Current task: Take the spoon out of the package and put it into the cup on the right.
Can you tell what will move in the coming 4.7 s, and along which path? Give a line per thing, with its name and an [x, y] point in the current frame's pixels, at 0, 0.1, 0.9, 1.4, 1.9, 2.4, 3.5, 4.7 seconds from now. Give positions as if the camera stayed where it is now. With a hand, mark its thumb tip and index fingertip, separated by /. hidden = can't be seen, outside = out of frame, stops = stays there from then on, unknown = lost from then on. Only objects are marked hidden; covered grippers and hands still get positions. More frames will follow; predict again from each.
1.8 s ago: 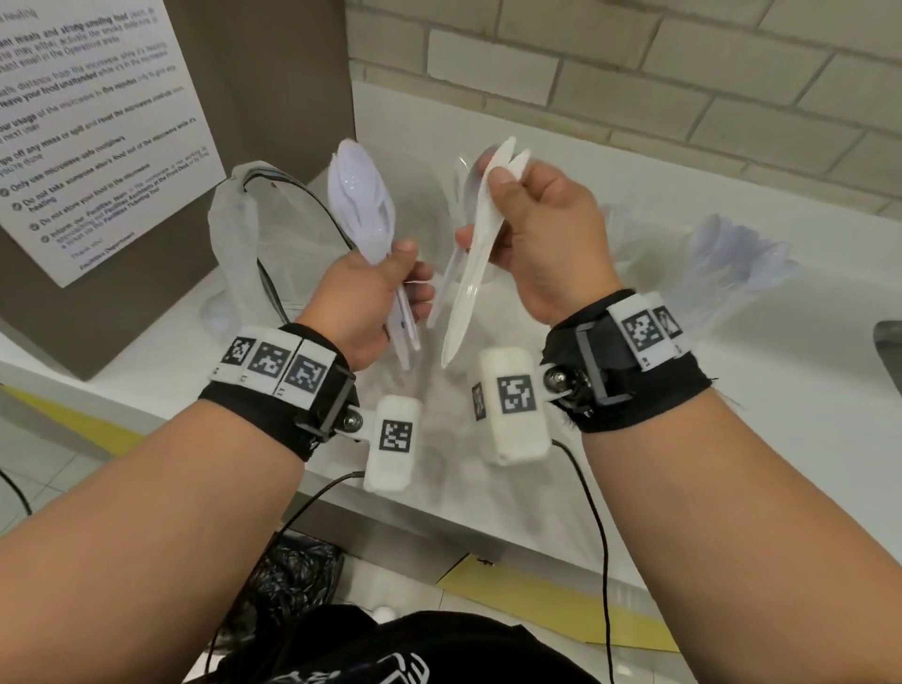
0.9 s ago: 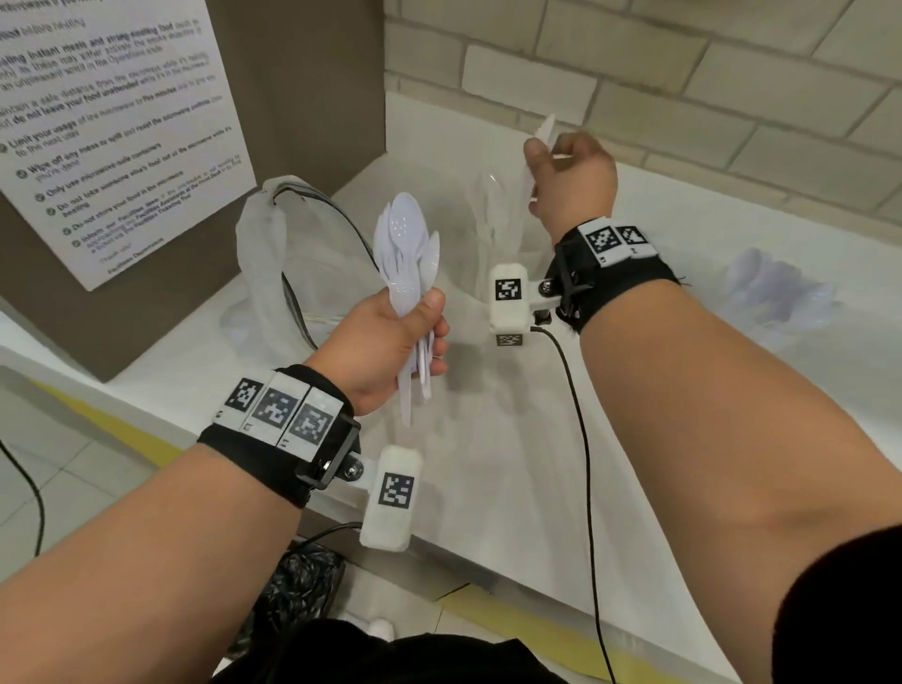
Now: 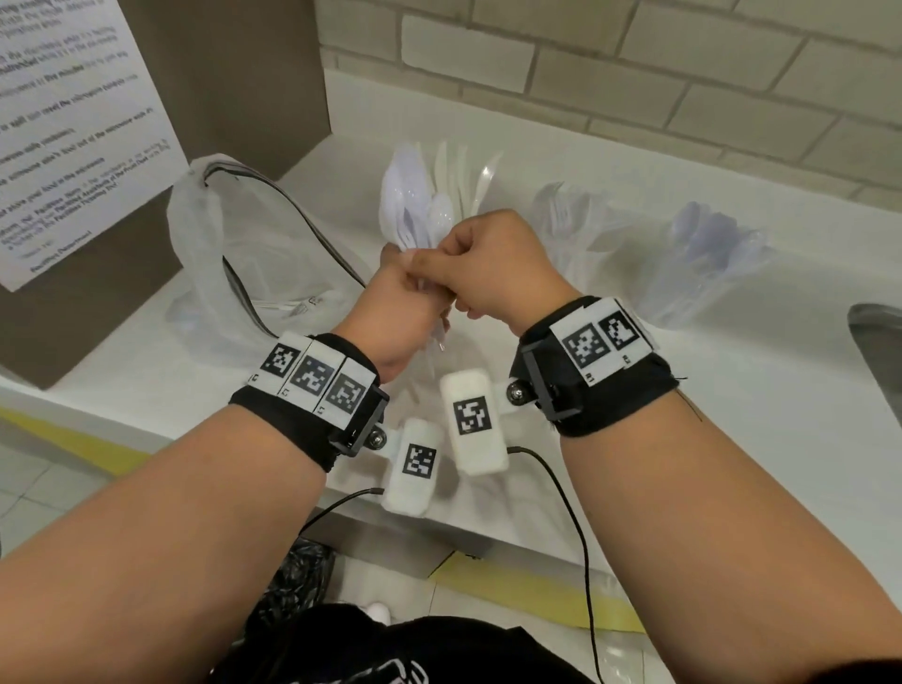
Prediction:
bunch of white plastic spoons: [414, 226] [410, 227] [401, 253] [415, 266] [423, 261] [427, 252] [431, 277] [423, 273]
few white plastic forks: hidden hidden [507, 196] [456, 203] [466, 201] [536, 156] [522, 205] [586, 164]
left hand: [450, 289]/[435, 262] [451, 299]/[444, 256] [436, 258]/[462, 261] [454, 288]/[456, 289] [459, 287]/[461, 285] [451, 286]/[452, 277] [447, 282]/[480, 294] [447, 285]/[464, 293]
right hand: [405, 257]/[444, 278] [418, 250]/[452, 273] [450, 206]/[467, 232] [427, 221]/[429, 221] [440, 215]/[440, 233] [505, 165]/[495, 180] [472, 214]/[466, 217] [530, 162]/[520, 175]

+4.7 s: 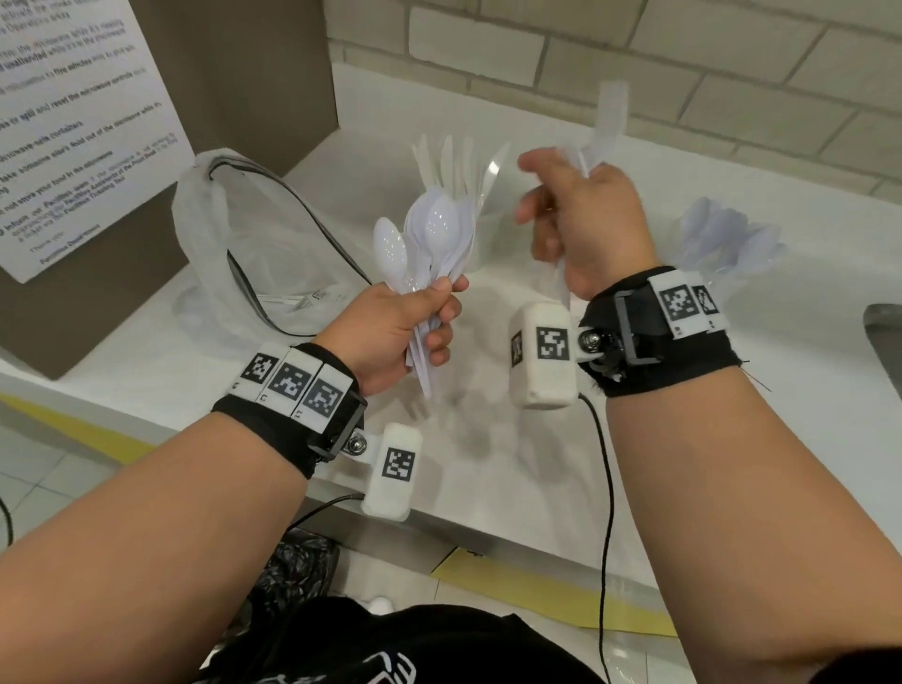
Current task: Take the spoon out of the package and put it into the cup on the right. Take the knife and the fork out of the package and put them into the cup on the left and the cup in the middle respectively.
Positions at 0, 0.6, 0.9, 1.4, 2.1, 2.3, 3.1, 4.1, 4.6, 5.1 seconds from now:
bunch of white plastic spoons: [426, 268] [413, 259] [421, 259] [437, 265] [455, 268] [467, 267] [585, 268] [740, 216] [702, 250] hidden
few white plastic forks: [592, 158] [648, 162] [656, 165] [649, 175] hidden hidden hidden hidden hidden hidden
left hand: [449, 279]/[467, 288] [437, 258]/[452, 290] [442, 260]/[457, 290] [462, 264]/[473, 294] [481, 264]/[489, 294] [493, 265]/[501, 295] [612, 327]/[589, 329] [599, 333]/[578, 298] [340, 471]/[329, 474] [260, 511]/[243, 507]
right hand: [535, 155]/[525, 169] [608, 171]/[622, 169] [602, 174]/[626, 156] [621, 183]/[614, 183] [623, 170]/[617, 146] [616, 181]/[608, 155] [560, 252]/[583, 205] [765, 156]/[810, 135] [721, 203]/[724, 207] [625, 159]/[629, 132]

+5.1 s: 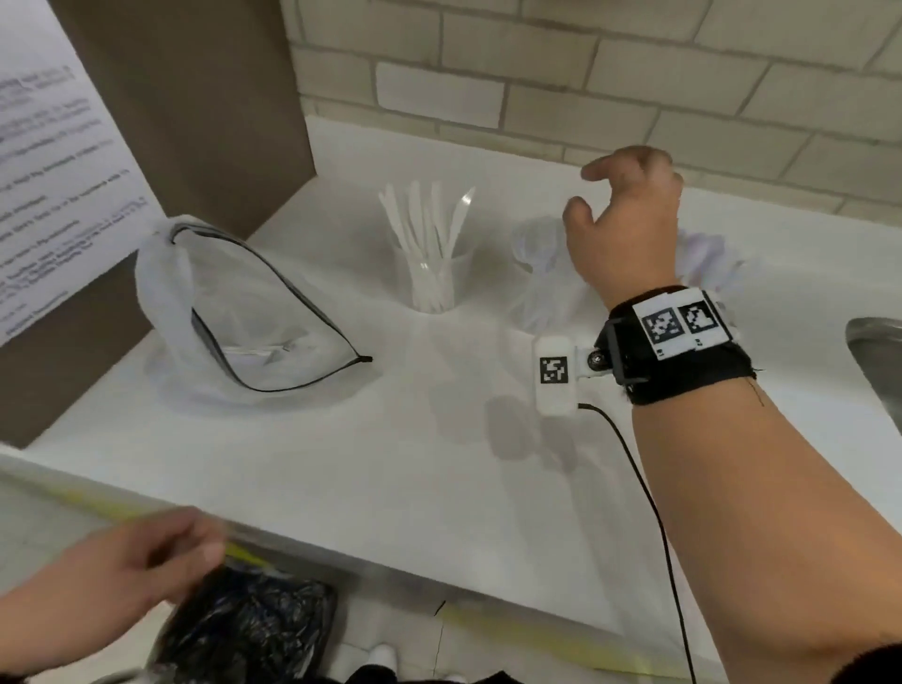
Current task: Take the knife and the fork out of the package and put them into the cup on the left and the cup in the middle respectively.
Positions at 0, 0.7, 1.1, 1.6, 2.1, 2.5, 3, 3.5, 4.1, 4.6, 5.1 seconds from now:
clear zip bag: [242, 317] [240, 350] [238, 360] [230, 361] [233, 366] [245, 371] [249, 377] [257, 368] [264, 372] [259, 360] [257, 357]
bunch of mixed plastic cutlery: hidden hidden [237, 369] [238, 374] [259, 356] [264, 361] [253, 361] [270, 360] [260, 355] [303, 212] [393, 211]
left hand: [224, 583]/[208, 577] [198, 367]/[200, 369] [241, 420]/[205, 332] [236, 412]/[232, 356] [236, 369]/[229, 346] [191, 397]/[228, 317] [173, 365]/[203, 311] [205, 352]/[240, 328] [216, 372]/[237, 325] [213, 367]/[231, 335] [256, 226]/[287, 260]
right hand: [580, 201]/[584, 175] [255, 370]/[270, 331] [252, 407]/[263, 347] [247, 405]/[268, 373] [267, 396]/[276, 368] [276, 389]/[292, 374] [271, 384]/[290, 377] [298, 376]/[301, 360] [287, 384]/[267, 353] [244, 233]/[272, 197] [352, 202]/[360, 194]

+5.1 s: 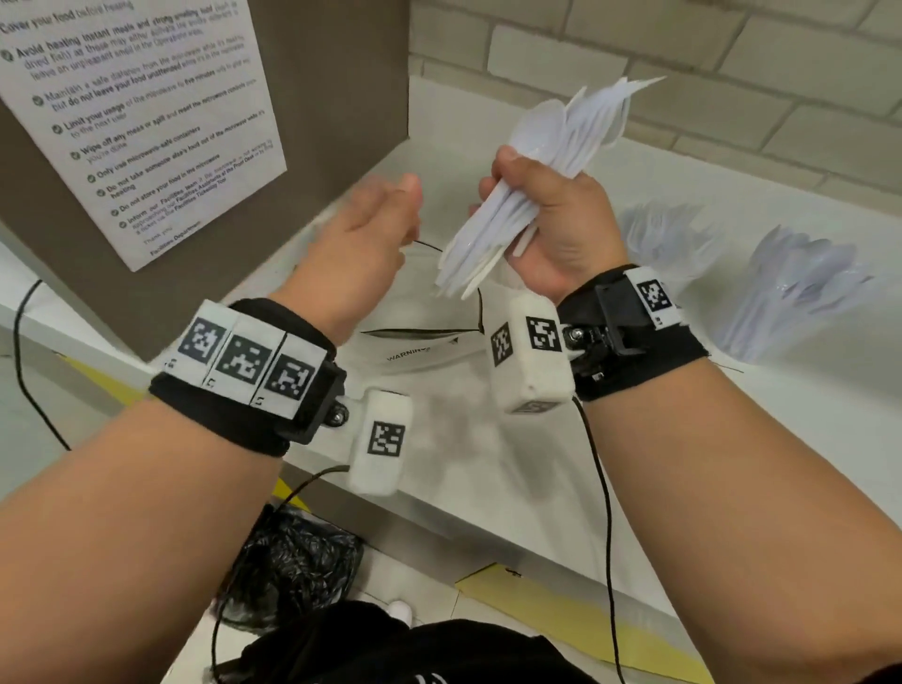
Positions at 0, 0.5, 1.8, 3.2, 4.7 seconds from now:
bunch of mixed plastic cutlery: [536, 176] [599, 199] [525, 289] [516, 296] [539, 284]
bunch of white plastic knives: hidden hidden hidden [652, 228] [686, 198]
left hand: [410, 175]/[423, 214] [524, 238]/[580, 263] [569, 302]/[577, 280] [574, 302]/[557, 311] [558, 341]/[554, 305]
right hand: [497, 163]/[505, 155] [536, 237]/[551, 211] [537, 250]/[536, 267] [703, 189]/[682, 170] [646, 157]/[642, 166]

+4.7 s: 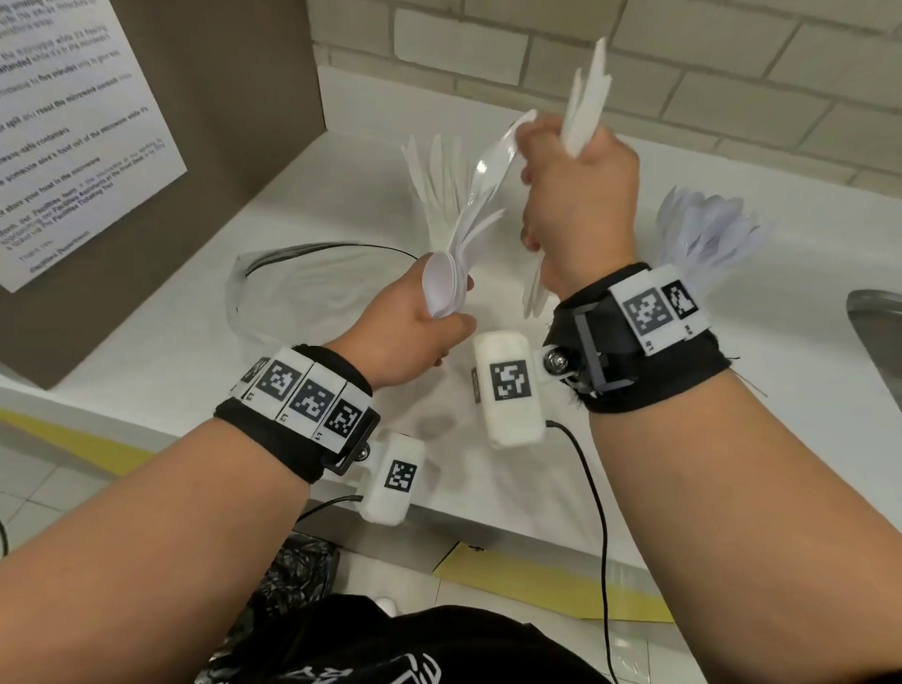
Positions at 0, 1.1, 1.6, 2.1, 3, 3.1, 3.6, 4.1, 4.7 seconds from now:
bunch of mixed plastic cutlery: [451, 261] [431, 282] [430, 269] [415, 279] [385, 283] [372, 277] [342, 252] [344, 240] [372, 240]
bunch of white plastic knives: [568, 162] [491, 232] [502, 226] [516, 235] [528, 246] [544, 211] [497, 62] hidden hidden
left hand: [475, 315]/[468, 280] [463, 359]/[488, 333] [471, 302]/[463, 297] [447, 313]/[453, 307] [422, 285]/[448, 291] [408, 284]/[431, 289] [376, 258]/[381, 269] [381, 249]/[379, 257] [412, 249]/[400, 262]
right hand: [527, 126]/[522, 134] [411, 271]/[422, 233] [420, 234]/[448, 219] [439, 243]/[454, 239] [526, 182]/[509, 200] [549, 152]/[529, 165] [465, 54]/[468, 47] [446, 109]/[486, 67] [463, 81]/[461, 84]

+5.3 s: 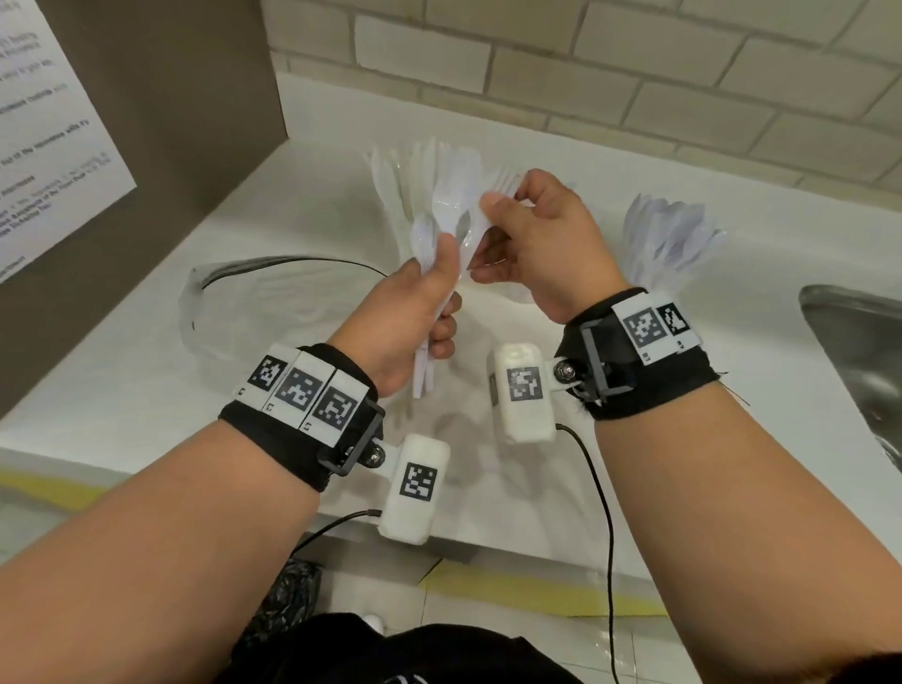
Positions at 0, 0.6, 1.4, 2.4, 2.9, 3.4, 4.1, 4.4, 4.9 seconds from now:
bunch of mixed plastic cutlery: [437, 254] [424, 264] [419, 266] [422, 263] [416, 265] [429, 251] stops
bunch of white plastic forks: [489, 212] [504, 213] [493, 224] [485, 249] [502, 254] [512, 217] [634, 98] [633, 102] [577, 163]
left hand: [455, 235]/[470, 269] [454, 255]/[453, 269] [432, 240]/[449, 263] [425, 248]/[450, 239] [436, 254]/[456, 252] [437, 266]/[450, 256] [423, 285]/[438, 279] stops
right hand: [490, 195]/[498, 201] [460, 186]/[474, 202] [452, 213]/[474, 189] [454, 251]/[452, 261] [484, 236]/[480, 241] [456, 212]/[473, 209] [602, 101]/[604, 92] [604, 110]/[635, 67] [534, 165]/[584, 123]

